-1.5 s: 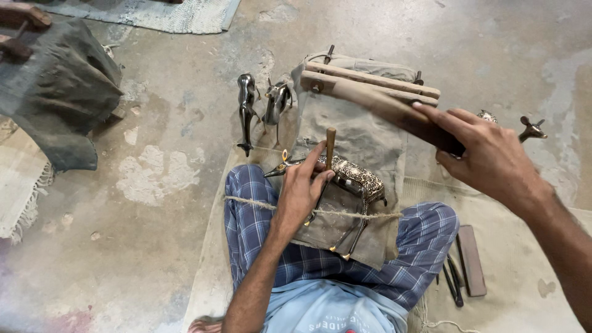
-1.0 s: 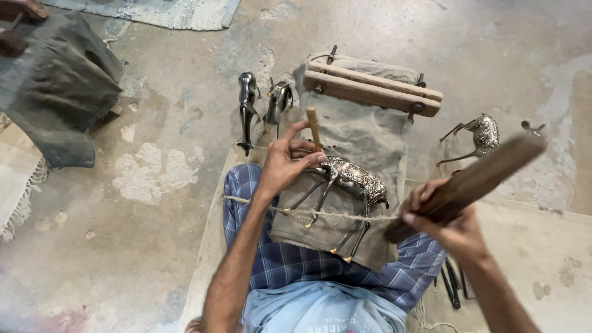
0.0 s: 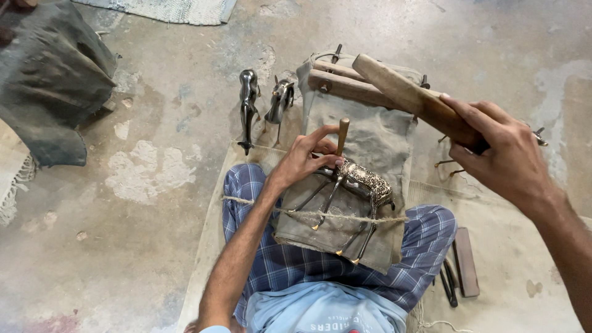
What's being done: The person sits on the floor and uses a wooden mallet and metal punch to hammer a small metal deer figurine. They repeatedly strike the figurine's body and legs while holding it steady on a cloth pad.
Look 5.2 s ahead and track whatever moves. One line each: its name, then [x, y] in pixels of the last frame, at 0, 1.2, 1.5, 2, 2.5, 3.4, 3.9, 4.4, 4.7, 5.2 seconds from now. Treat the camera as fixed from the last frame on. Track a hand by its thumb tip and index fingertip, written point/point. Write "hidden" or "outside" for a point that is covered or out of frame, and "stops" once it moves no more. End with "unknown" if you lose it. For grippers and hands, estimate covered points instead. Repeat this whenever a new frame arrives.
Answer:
long wooden mallet: [433, 109] [461, 132] [463, 132] [463, 133] [454, 133] [451, 142] [451, 153] [447, 158] stops
small metal punch: [341, 138] [339, 142] [342, 143] [343, 143] [346, 142] [349, 142] [353, 145] [354, 148] stops
left hand: [341, 161]/[343, 131] [340, 162]/[342, 130] [339, 162]/[344, 134] [341, 162]/[346, 132] [341, 164]/[348, 136] [342, 166]/[350, 136] [344, 170]/[353, 139] stops
right hand: [453, 150]/[449, 101] [463, 146]/[438, 114] [461, 146]/[438, 116] [464, 146]/[437, 115] [458, 152]/[434, 119] [455, 165]/[443, 123] [456, 171]/[442, 136] [452, 180]/[438, 145] [449, 177]/[442, 139] [442, 178]/[441, 139]

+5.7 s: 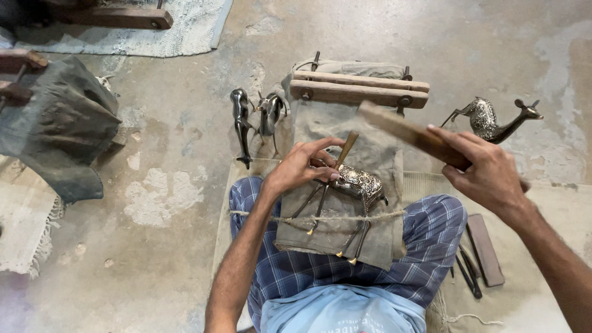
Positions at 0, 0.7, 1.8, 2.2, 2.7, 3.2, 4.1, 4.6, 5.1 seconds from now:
long wooden mallet: [440, 148] [442, 153] [439, 140] [437, 158] [440, 167] [408, 131] [422, 122] [420, 109] [433, 123]
small metal punch: [346, 150] [344, 151] [342, 150] [327, 140] stops
left hand: [336, 175]/[345, 143] [336, 176]/[344, 144] [336, 176]/[341, 143] [328, 158]/[328, 133] [324, 158]/[325, 132] [325, 162]/[324, 134] stops
right hand: [446, 169]/[434, 130] [448, 174]/[432, 137] [441, 167]/[438, 124] [447, 180]/[435, 140] [392, 218]/[393, 196] [420, 160]/[418, 117] [430, 141]/[407, 104] [433, 136]/[420, 93] [435, 136]/[409, 104]

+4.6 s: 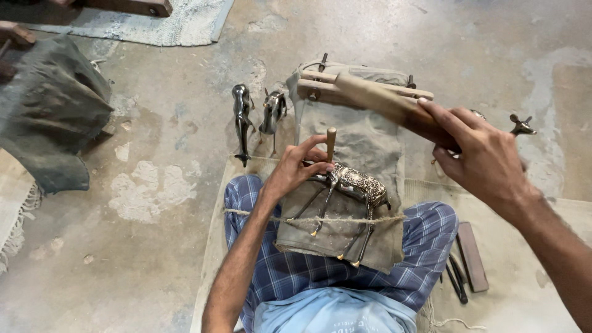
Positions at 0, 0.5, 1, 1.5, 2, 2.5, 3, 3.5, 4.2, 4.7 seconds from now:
long wooden mallet: [427, 120] [440, 134] [440, 136] [436, 139] [433, 140] [429, 141] [431, 149] [427, 153] [421, 137] [424, 136]
right hand: [438, 147]/[429, 105] [440, 146]/[419, 114] [443, 149]/[419, 120] [437, 151]/[415, 121] [434, 151]/[415, 123] [432, 154]/[416, 125] [434, 162]/[417, 131] [431, 167]/[414, 135] [425, 168]/[428, 127] [425, 166]/[433, 126]

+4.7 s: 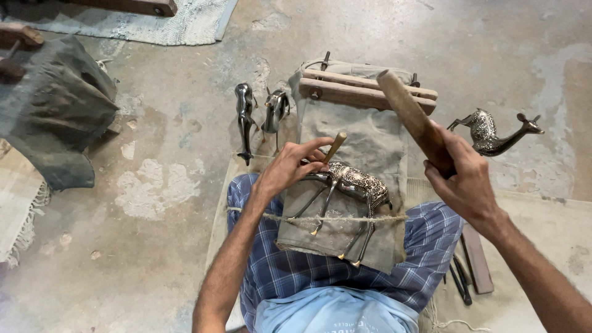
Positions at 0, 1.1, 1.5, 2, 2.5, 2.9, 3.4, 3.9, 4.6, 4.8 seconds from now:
long wooden mallet: [426, 134] [419, 156] [417, 160] [417, 160] [415, 160] [414, 149] [414, 149] [413, 151] stops
right hand: [427, 165]/[435, 123] [427, 170]/[420, 137] [423, 174]/[412, 142] [421, 174]/[411, 142] [420, 172]/[408, 143] [420, 171]/[422, 131] [419, 171]/[423, 131] [418, 172]/[420, 133] [419, 170]/[419, 133] [417, 169]/[413, 138]

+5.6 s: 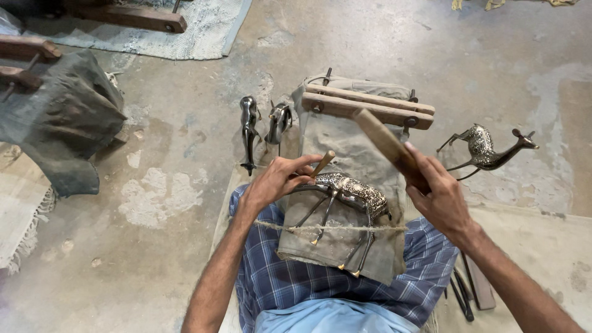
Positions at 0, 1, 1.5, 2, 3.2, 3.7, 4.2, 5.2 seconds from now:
long wooden mallet: [403, 159] [399, 166] [398, 173] [397, 173] [415, 274] [424, 311] stops
small metal punch: [322, 165] [322, 164] [320, 165] [318, 165] [266, 209] [298, 226] [306, 262] [254, 176]
patterned metal grazing deer figurine: [350, 189] [350, 189] [350, 189] [350, 189] [350, 189] [350, 189] [350, 189] [351, 160]
twine rope: [319, 228] [319, 228] [319, 228] [319, 228] [319, 228] [324, 227] [311, 266] [318, 242]
left hand: [311, 182]/[322, 156] [309, 183]/[322, 158] [310, 183]/[321, 156] [308, 183]/[321, 155] [274, 218]/[274, 209] [317, 237]/[299, 228] [316, 274]/[312, 266] [276, 182]/[277, 183]
right hand: [410, 183]/[414, 147] [407, 186]/[402, 155] [403, 185]/[394, 159] [402, 186]/[394, 159] [407, 284]/[419, 265] [364, 261]/[373, 220] [361, 248]/[369, 234] [385, 214]/[378, 195]

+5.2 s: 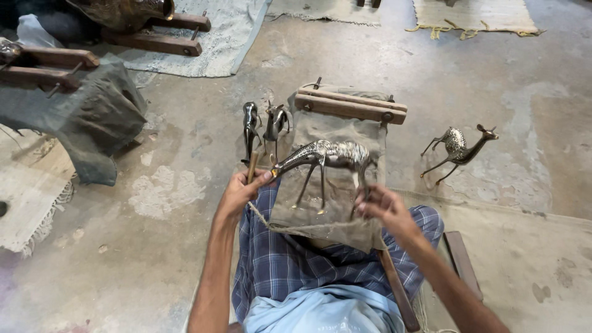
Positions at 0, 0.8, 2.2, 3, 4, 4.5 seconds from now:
long wooden mallet: [396, 285] [396, 285] [396, 285] [430, 220] [358, 142] [343, 135]
small metal punch: [252, 168] [287, 207] [251, 183] [310, 181] [314, 182] [314, 184]
patterned metal grazing deer figurine: [333, 155] [320, 159] [319, 168] stops
left hand: [269, 174]/[271, 177] [302, 212]/[298, 211] [258, 188]/[262, 185] [313, 199]/[307, 172] [316, 202]/[312, 178] [314, 203]/[310, 179]
right hand: [363, 207]/[359, 191] [389, 172]/[384, 158] [412, 241]/[405, 222] [432, 245]/[445, 218] [391, 173]/[376, 144] [386, 168]/[368, 136]

